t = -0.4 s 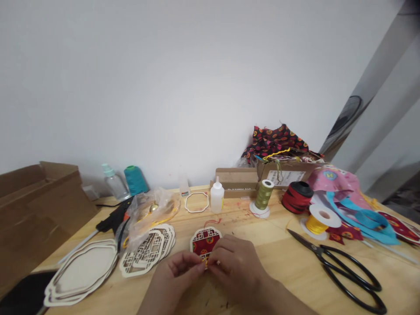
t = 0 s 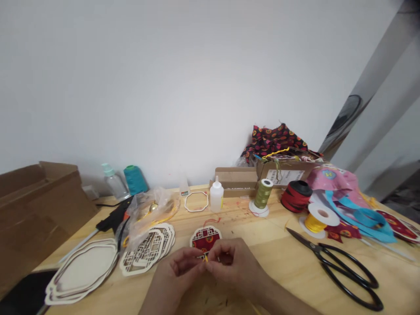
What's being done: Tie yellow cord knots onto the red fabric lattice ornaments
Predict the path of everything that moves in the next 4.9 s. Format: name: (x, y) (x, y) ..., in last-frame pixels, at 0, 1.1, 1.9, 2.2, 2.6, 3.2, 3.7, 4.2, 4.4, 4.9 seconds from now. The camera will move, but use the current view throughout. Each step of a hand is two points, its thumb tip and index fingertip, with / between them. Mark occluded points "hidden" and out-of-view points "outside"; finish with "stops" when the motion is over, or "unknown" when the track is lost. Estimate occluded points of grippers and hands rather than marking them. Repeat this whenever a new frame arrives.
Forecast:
length of yellow cord: (206, 259) (206, 266) (210, 262) (208, 263) (209, 264) (211, 263) stops
left hand: (208, 263)/(204, 256) (212, 273)/(215, 273) (213, 268)/(220, 275) (210, 266)/(213, 280) (213, 268)/(223, 271) (214, 266)/(222, 275) (219, 270)/(220, 285) unknown
right hand: (208, 266)/(208, 269) (213, 263)/(211, 267) (212, 255)/(208, 262) (212, 252)/(211, 256) (210, 256)/(206, 262) (211, 250)/(205, 258) (212, 247)/(208, 253) (213, 248)/(211, 253) (214, 251)/(211, 256) (215, 245)/(217, 250)

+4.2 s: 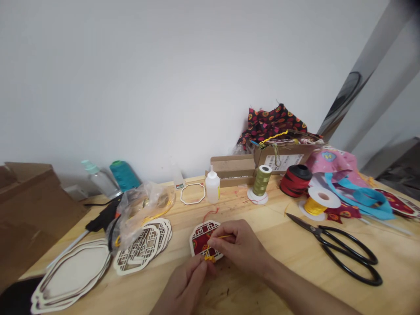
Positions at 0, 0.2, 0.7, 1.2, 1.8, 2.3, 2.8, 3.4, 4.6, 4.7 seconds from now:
length of yellow cord: (209, 256) (211, 257) (210, 255) (214, 260) (208, 260) (200, 255) (203, 255) (203, 251) (211, 253) (213, 257)
right hand: (210, 241)/(208, 246) (211, 244)/(208, 249) (212, 238)/(214, 242) (212, 260)/(212, 261) (213, 248)/(215, 252) (216, 236)/(209, 245) (211, 258)/(199, 256) (209, 257)/(209, 260) (224, 248)/(218, 264) (255, 270)/(245, 286)

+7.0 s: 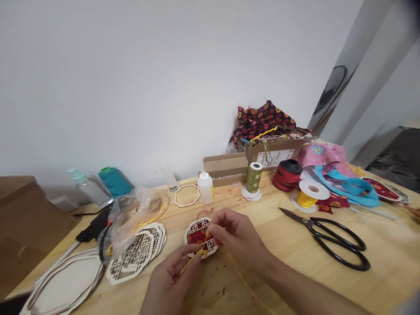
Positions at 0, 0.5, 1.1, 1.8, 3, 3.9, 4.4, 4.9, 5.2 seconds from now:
red fabric lattice ornament: (199, 237) (203, 242) (202, 242) (202, 245) (201, 238) (203, 238) (201, 241) (200, 240) (198, 241)
length of yellow cord: (203, 252) (211, 260) (209, 261) (204, 273) (199, 260) (200, 260) (204, 260) (193, 263) (189, 259)
left hand: (205, 256)/(206, 250) (212, 264)/(213, 261) (211, 264)/(213, 262) (206, 278)/(203, 281) (200, 263)/(209, 259) (202, 265)/(211, 263) (204, 265)/(210, 271) (201, 264)/(209, 260) (201, 264)/(207, 260)
right hand: (209, 227)/(214, 232) (208, 224)/(212, 233) (209, 224)/(211, 233) (211, 285)/(215, 283) (199, 254)/(190, 265) (198, 257)/(208, 275) (201, 241)/(199, 258) (201, 266)/(183, 266) (202, 269)/(189, 268)

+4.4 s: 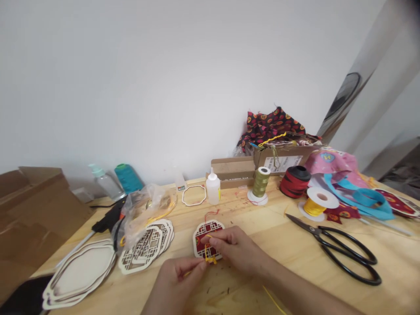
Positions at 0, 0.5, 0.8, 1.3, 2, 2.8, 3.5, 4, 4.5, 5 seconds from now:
length of yellow cord: (210, 258) (200, 260) (197, 255) (204, 258) (200, 258) (207, 265) (207, 256) stops
left hand: (210, 263)/(215, 269) (208, 261)/(215, 258) (208, 260)/(214, 257) (206, 252)/(208, 273) (201, 254)/(201, 242) (205, 260)/(201, 246) (205, 259)/(207, 256) unknown
right hand: (208, 239)/(205, 255) (208, 263)/(191, 261) (208, 266)/(196, 264) (205, 262)/(208, 259) (205, 260)/(203, 262) (324, 305)/outside (213, 245)/(220, 262) (214, 240)/(211, 253) (213, 242)/(211, 254) (217, 225)/(217, 243)

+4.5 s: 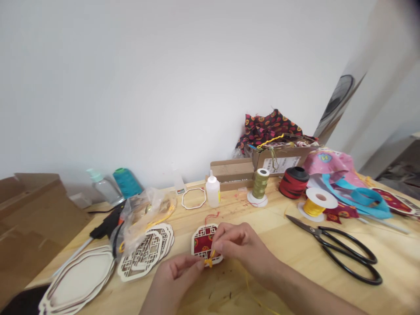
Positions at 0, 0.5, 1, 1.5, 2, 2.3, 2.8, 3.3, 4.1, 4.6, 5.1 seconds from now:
red fabric lattice ornament: (207, 243) (208, 244) (208, 245) (209, 246) (210, 248) (207, 253) (210, 240) (208, 232) (208, 234) stops
length of yellow cord: (209, 261) (210, 259) (209, 259) (215, 261) (217, 262) (212, 263) (220, 241) (212, 238) (211, 238) (214, 246) (218, 252)
left hand: (208, 259)/(211, 259) (209, 261)/(209, 264) (207, 262)/(209, 262) (213, 267)/(217, 267) (216, 265)/(219, 267) (209, 260)/(213, 266) (220, 239)/(226, 242) (216, 242)/(223, 245) (213, 240)/(213, 242) (214, 242)/(208, 246) (216, 248)/(212, 250)
right hand: (215, 246)/(212, 257) (218, 228)/(219, 246) (217, 233)/(218, 250) (218, 226)/(217, 238) (217, 222)/(219, 237) (224, 218)/(226, 230) (223, 240)/(206, 231) (222, 247)/(215, 255) (218, 242)/(208, 250) (216, 233)/(218, 241) (247, 268)/(236, 244)

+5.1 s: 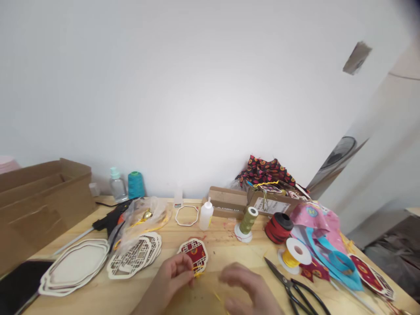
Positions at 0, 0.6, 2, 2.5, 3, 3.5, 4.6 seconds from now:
red fabric lattice ornament: (194, 256) (191, 252) (198, 248) (197, 248) (195, 250) stops
length of yellow cord: (199, 276) (196, 268) (204, 263) (202, 268) (202, 267) (199, 269) (198, 266)
left hand: (198, 271)/(194, 272) (194, 266)/(197, 266) (203, 270)/(206, 272) (200, 267)/(203, 271) (200, 269)/(202, 274) (200, 272)/(200, 273) (198, 266)/(201, 269)
right hand: (219, 298)/(216, 273) (214, 255)/(212, 271) (216, 240)/(208, 250) (216, 267)/(211, 276) (207, 261)/(206, 269) (200, 272)/(197, 277) (201, 272)/(192, 269)

